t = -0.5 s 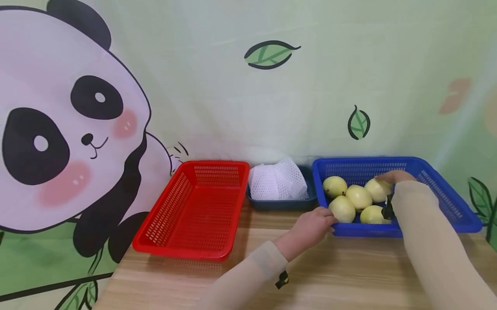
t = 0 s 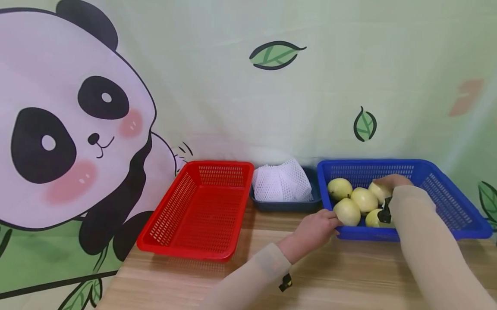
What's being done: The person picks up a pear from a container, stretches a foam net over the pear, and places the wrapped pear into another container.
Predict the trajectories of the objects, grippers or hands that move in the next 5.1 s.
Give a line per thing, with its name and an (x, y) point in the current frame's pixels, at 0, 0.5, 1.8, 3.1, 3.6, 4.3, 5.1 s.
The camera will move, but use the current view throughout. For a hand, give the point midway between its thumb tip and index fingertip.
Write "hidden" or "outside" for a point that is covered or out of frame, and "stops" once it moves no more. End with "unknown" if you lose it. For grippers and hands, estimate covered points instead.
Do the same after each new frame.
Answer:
pale yellow pear: (381, 191) (381, 191) (396, 165) (352, 181) (321, 201) (293, 222) (288, 228)
left hand: (330, 222) (330, 222) (330, 222) (301, 215) (272, 216) (261, 224) (256, 227)
right hand: (371, 181) (370, 181) (386, 157) (344, 173) (314, 191) (288, 215) (284, 221)

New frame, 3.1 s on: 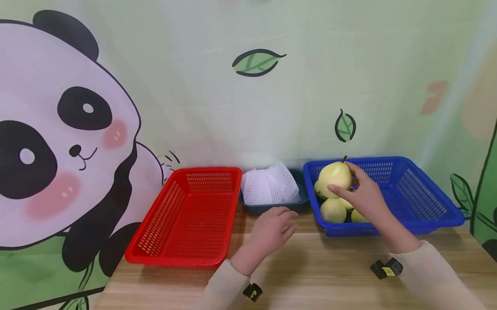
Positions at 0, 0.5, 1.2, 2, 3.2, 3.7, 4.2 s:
pale yellow pear: (335, 179) (307, 200) (282, 223) (278, 229) (280, 225) stops
left hand: (290, 216) (261, 218) (252, 227) (246, 230) (244, 232) (244, 225) (247, 202)
right hand: (328, 172) (301, 191) (277, 217) (273, 223) (276, 219) (279, 219) (286, 239)

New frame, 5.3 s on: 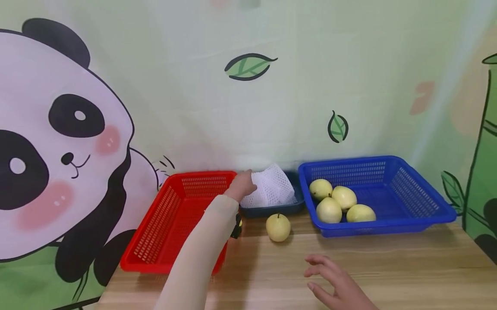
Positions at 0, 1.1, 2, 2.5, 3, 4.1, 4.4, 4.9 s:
white foam net sleeve: (256, 189) (253, 190) (267, 188) (281, 205) (286, 197) (280, 188) (281, 190) (276, 194)
left hand: (252, 178) (246, 172) (244, 175) (257, 189) (265, 190) (272, 194) (270, 194) (251, 190)
right hand: (299, 270) (299, 265) (293, 214) (294, 205) (297, 194) (280, 194) (280, 194) (294, 193)

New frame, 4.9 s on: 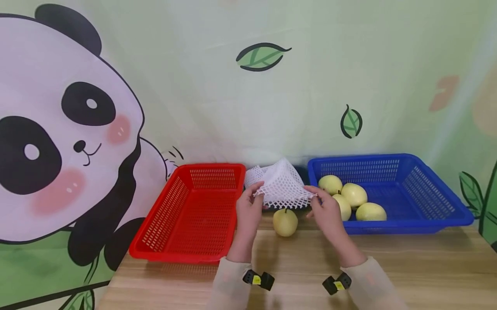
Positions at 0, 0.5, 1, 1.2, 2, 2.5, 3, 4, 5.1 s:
white foam net sleeve: (284, 189) (288, 200) (286, 216) (285, 219) (286, 217) (284, 219) (286, 222) (289, 224) (288, 219)
left hand: (259, 185) (266, 197) (270, 221) (270, 222) (274, 226) (275, 231) (272, 219) (282, 212) (280, 209)
right hand: (302, 189) (302, 191) (292, 221) (291, 222) (287, 218) (284, 224) (288, 218) (295, 240) (326, 265)

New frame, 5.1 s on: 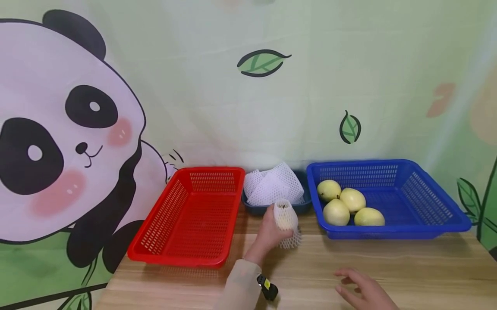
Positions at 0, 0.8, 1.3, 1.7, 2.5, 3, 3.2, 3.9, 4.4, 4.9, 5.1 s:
pale yellow pear: (286, 220) (272, 175) (242, 159) (225, 157) (217, 178) (220, 193) (221, 196) (224, 197) (224, 198) (218, 198) (218, 198)
white foam net sleeve: (287, 223) (272, 182) (241, 166) (224, 163) (215, 181) (219, 196) (220, 199) (223, 200) (223, 200) (217, 200) (217, 200)
left hand: (279, 213) (266, 173) (241, 160) (223, 157) (220, 176) (221, 188) (222, 191) (223, 190) (225, 187) (227, 179) (236, 177)
right hand: (324, 270) (298, 243) (268, 244) (241, 245) (219, 256) (218, 254) (218, 254) (218, 254) (218, 254) (231, 252) (250, 244)

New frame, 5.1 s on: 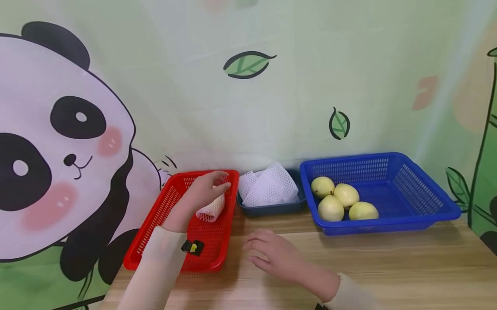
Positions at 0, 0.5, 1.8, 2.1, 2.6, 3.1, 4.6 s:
left hand: (229, 180) (265, 205) (323, 219) (329, 222) (324, 220) stops
right hand: (246, 245) (299, 203) (326, 157) (327, 167) (335, 181) stops

